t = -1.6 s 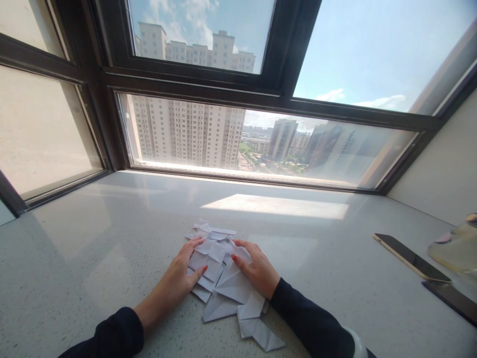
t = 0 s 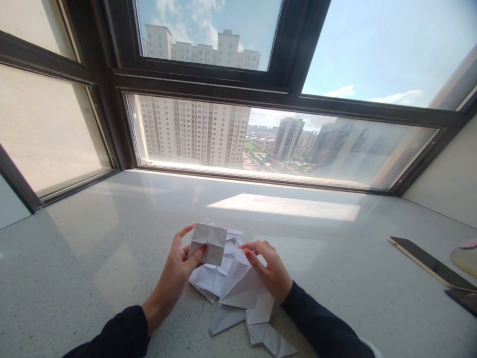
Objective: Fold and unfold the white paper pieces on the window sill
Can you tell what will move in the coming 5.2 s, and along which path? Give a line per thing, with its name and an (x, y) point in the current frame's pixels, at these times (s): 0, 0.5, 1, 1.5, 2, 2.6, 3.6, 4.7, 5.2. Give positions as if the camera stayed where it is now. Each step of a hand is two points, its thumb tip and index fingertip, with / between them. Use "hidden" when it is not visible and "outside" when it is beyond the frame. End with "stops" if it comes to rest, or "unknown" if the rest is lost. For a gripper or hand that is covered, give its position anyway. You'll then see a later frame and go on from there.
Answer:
pile of folded white papers: (227, 277) (228, 278) (229, 270) (232, 270) (227, 271) (200, 262) (159, 249) (143, 241) (143, 241)
square folded white paper: (209, 244) (211, 247) (217, 280) (219, 288) hidden hidden (132, 252) (114, 243) (114, 243)
large white paper airplane: (240, 284) (238, 285) (234, 312) (236, 308) (219, 300) (198, 291) hidden (151, 254) (151, 254)
left hand: (208, 248)/(196, 232) (211, 254)/(212, 245) (208, 267)/(215, 247) (224, 282)/(224, 248) (262, 314)/(265, 270) (220, 269)/(222, 244) (201, 260)/(207, 240) (229, 283)/(235, 256) (228, 282)/(235, 256)
right hand: (245, 252)/(239, 253) (238, 305)/(235, 245) (244, 275)/(244, 240) (248, 252)/(245, 240) (260, 243)/(252, 234) (258, 243)/(252, 238) (252, 250)/(247, 240) (245, 259)/(244, 245) (245, 263)/(242, 246)

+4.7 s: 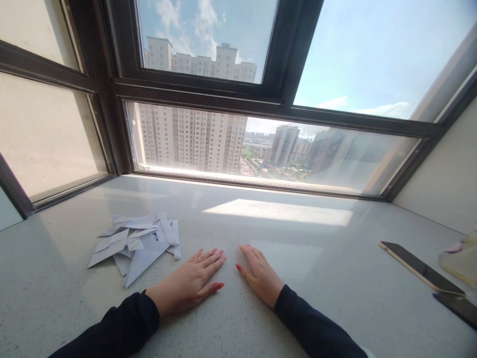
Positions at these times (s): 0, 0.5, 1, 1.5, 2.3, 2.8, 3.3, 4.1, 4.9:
pile of folded white papers: (139, 245) (139, 245) (139, 245) (139, 245) (139, 245) (139, 245) (155, 248) (217, 275) (219, 274)
long boat-shaped folded white paper: (168, 232) (168, 232) (168, 232) (168, 232) (168, 232) (168, 232) (183, 237) (247, 274) (248, 275)
large white paper airplane: (146, 257) (146, 257) (146, 257) (146, 257) (146, 257) (146, 257) (162, 261) (221, 305) (224, 306)

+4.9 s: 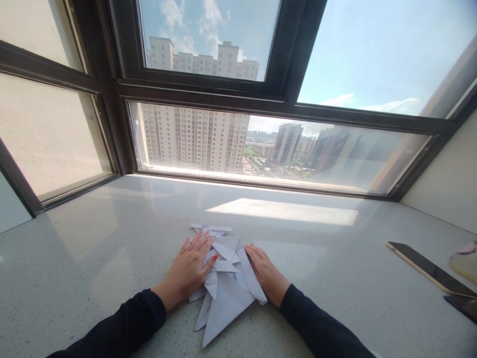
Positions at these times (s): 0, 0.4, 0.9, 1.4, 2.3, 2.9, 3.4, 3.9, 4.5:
pile of folded white papers: (222, 273) (221, 274) (221, 274) (221, 275) (221, 273) (217, 269) (212, 264) (210, 261) (209, 252)
long boat-shaped folded white paper: (251, 275) (250, 275) (250, 275) (249, 276) (252, 282) (249, 265) (249, 255) (240, 254) (247, 243)
large white paper airplane: (227, 306) (224, 305) (225, 306) (227, 308) (228, 308) (228, 313) (228, 310) (229, 319) (219, 285)
small white paper airplane: (203, 312) (202, 313) (202, 311) (204, 313) hidden hidden hidden (202, 326) (203, 295)
left hand: (217, 260)/(215, 241) (214, 261)/(215, 243) (210, 255)/(213, 240) (220, 265)/(217, 242) (215, 260)/(221, 244) (233, 301)/(233, 263) (221, 262)/(222, 254) (235, 302)/(224, 275) (220, 254)/(215, 268)
right hand: (251, 263)/(241, 250) (251, 261)/(241, 250) (250, 262)/(241, 251) (251, 262)/(240, 251) (240, 273)/(240, 244) (250, 255)/(247, 239) (251, 257)/(250, 232) (245, 265)/(238, 249) (260, 247)/(254, 235)

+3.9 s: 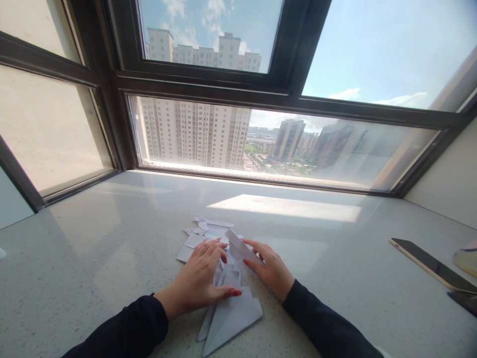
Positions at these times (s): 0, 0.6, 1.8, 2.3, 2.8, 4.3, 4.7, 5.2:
pile of folded white papers: (215, 257) (214, 247) (214, 247) (214, 247) (214, 247) (214, 247) (214, 247) (209, 248)
long boat-shaped folded white paper: (244, 250) (252, 238) (245, 251) (250, 249) (252, 245) (257, 245) (259, 242) (259, 240)
large white paper airplane: (233, 314) (223, 280) (225, 293) (237, 330) stops
small white paper airplane: (206, 320) (207, 290) (205, 290) (205, 282) (205, 266) (213, 233) (213, 256) hidden
left hand: (239, 297)/(228, 270) (224, 250)/(219, 264) (224, 248)/(219, 265) (218, 241)/(220, 253) (207, 229)/(212, 242) (209, 231)/(205, 230) (208, 241)/(205, 238) (236, 264)/(239, 260)
right hand: (248, 261)/(241, 244) (264, 243)/(258, 230) (248, 257)/(243, 252) (250, 249)/(246, 254) (251, 247)/(248, 249) (256, 245)/(252, 240) (259, 243)/(256, 239) (259, 242)/(257, 238)

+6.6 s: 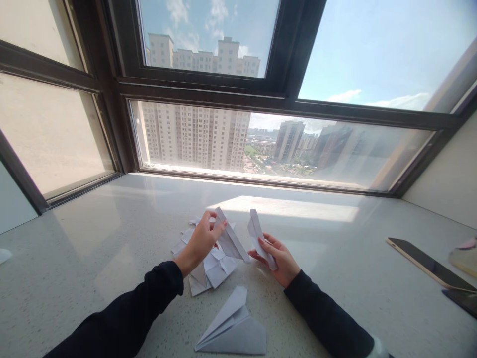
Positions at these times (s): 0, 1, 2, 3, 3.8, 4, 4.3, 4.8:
long boat-shaped folded white paper: (260, 239) (252, 244) (245, 245) (234, 260) (232, 261) (222, 247) (205, 232) (206, 232)
long boat-shaped folded white paper: (232, 237) (223, 261) (229, 262) (230, 261) (228, 258) (220, 244) (203, 229) (205, 230)
left hand: (228, 223)/(221, 222) (217, 244)/(210, 243) (225, 250)/(217, 236) (229, 256)/(220, 239) (230, 261)/(235, 249) (220, 243)/(224, 238) (205, 230)/(208, 222) (207, 231)/(209, 224)
right hand: (260, 240)/(257, 236) (251, 245)/(245, 239) (247, 251)/(241, 241) (238, 261)/(231, 246) (239, 261)/(236, 260) (241, 257)/(242, 242) (234, 289)/(233, 274) (232, 334)/(236, 295)

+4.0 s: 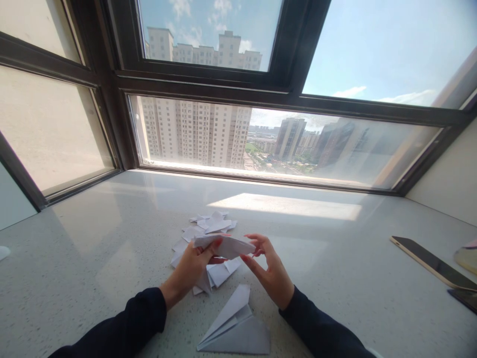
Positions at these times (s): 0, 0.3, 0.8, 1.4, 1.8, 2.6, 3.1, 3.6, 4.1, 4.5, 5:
long boat-shaped folded white paper: (225, 246) (207, 230) (209, 231) (211, 235) (213, 238) (218, 243) (218, 245) (217, 244) (219, 248) (213, 234) (230, 249)
long boat-shaped folded white paper: (224, 244) (206, 228) (208, 229) (211, 233) (212, 236) (217, 241) (217, 242) (216, 241) (218, 245) (213, 230) (230, 245)
large white paper airplane: (237, 326) (237, 326) (240, 324) (241, 271) (248, 255) (266, 230) (245, 242) (236, 253) (238, 260) (247, 265) (241, 292)
left hand: (223, 243)/(227, 237) (207, 228)/(210, 221) (209, 230)/(212, 222) (212, 233)/(215, 227) (215, 236)/(219, 230) (220, 240)/(222, 238) (225, 244)/(229, 241) (230, 254)/(233, 251) (233, 260)/(237, 253) (217, 236)/(217, 228) (229, 250)/(233, 246)
right hand: (245, 257)/(245, 241) (238, 290)/(237, 275) (236, 336)/(239, 295) (238, 276)/(238, 258) (249, 255)/(247, 252) (274, 237)/(269, 234) (261, 252)/(248, 240) (256, 259)/(236, 252) (260, 248)/(250, 240) (256, 248)/(249, 239) (248, 257)/(251, 234)

